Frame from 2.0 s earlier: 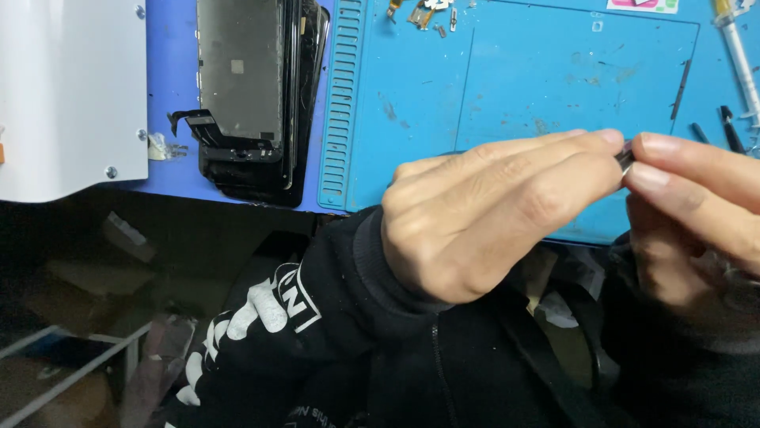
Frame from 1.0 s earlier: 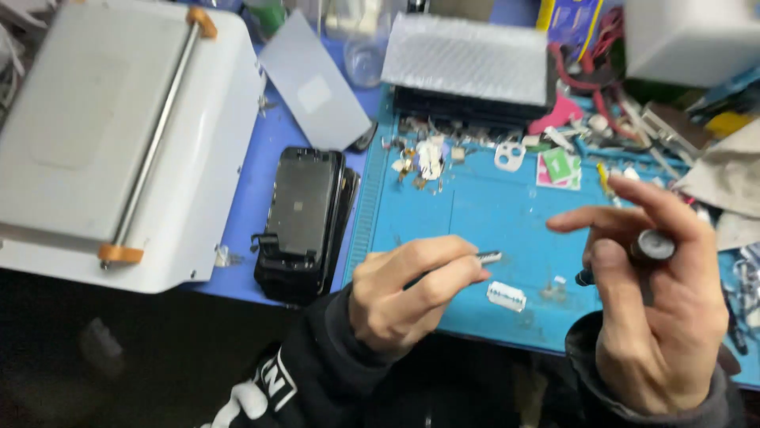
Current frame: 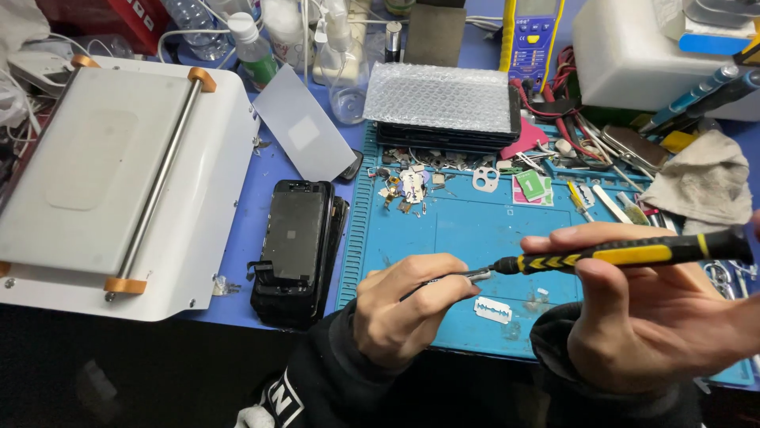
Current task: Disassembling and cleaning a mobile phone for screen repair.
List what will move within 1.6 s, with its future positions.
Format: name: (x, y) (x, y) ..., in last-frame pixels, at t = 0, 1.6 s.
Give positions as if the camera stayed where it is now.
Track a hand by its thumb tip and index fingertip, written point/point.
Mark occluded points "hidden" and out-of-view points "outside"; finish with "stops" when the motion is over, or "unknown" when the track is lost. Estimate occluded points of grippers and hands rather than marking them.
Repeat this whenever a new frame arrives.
black and white smartphone: (451, 279) (466, 269)
black and yellow screwdriver: (623, 253) (566, 262)
left hand: (458, 284)/(467, 281) (476, 282)/(450, 261)
right hand: (595, 260)/(734, 236) (581, 264)/(573, 260)

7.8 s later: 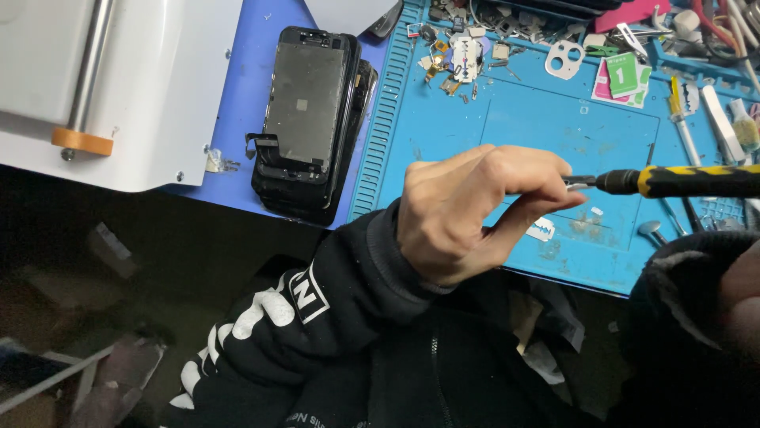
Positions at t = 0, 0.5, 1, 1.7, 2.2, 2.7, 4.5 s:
black and white smartphone: (565, 185) (573, 191) (591, 213) (575, 245) (615, 239) (559, 240) (532, 218)
left hand: (572, 203)/(558, 183) (575, 208)/(555, 192) (601, 233)/(573, 193) (599, 282)/(647, 304) (610, 282)/(656, 272) (612, 291)/(642, 281) (531, 227)/(510, 199)

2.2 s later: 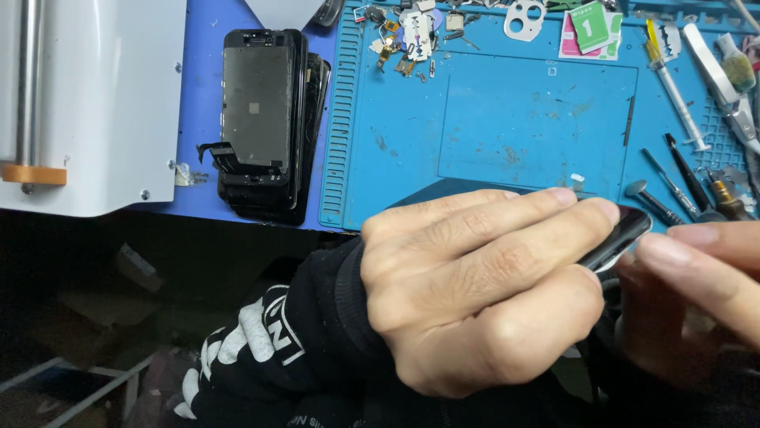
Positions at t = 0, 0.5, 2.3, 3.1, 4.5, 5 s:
black and white smartphone: (540, 232) (525, 228) (486, 210) (491, 218) (515, 163) (514, 168)
black and yellow screwdriver: hidden hidden outside (759, 157) hidden (692, 228)
left hand: (542, 277)/(576, 266) (547, 286)/(574, 273) (491, 218)/(455, 194) (507, 215)/(485, 207) (563, 216)/(558, 181) (561, 208)/(559, 183)

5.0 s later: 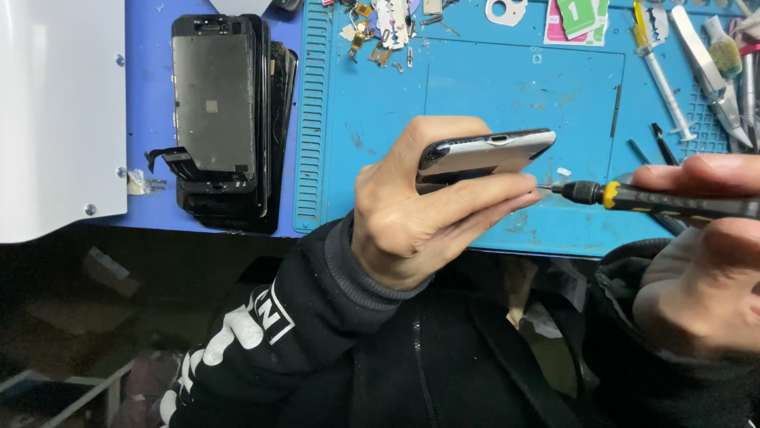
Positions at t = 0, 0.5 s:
right hand: (682, 173)/(666, 153) outside/(749, 204)

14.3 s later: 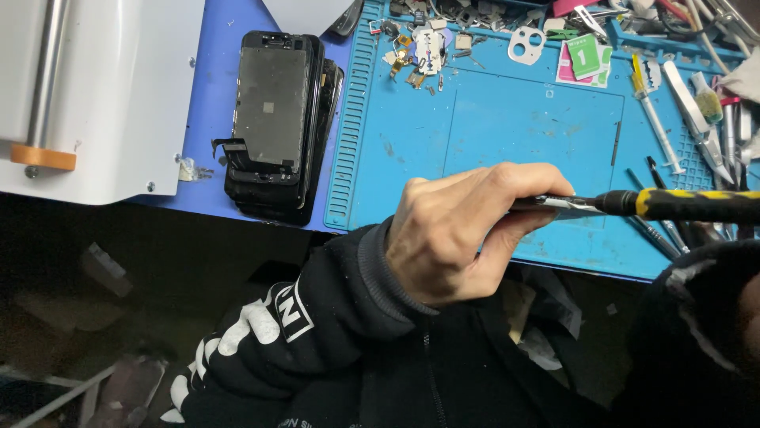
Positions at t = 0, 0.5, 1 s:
left hand: (550, 213)/(550, 190) (547, 212)/(557, 184) (537, 221)/(538, 187)

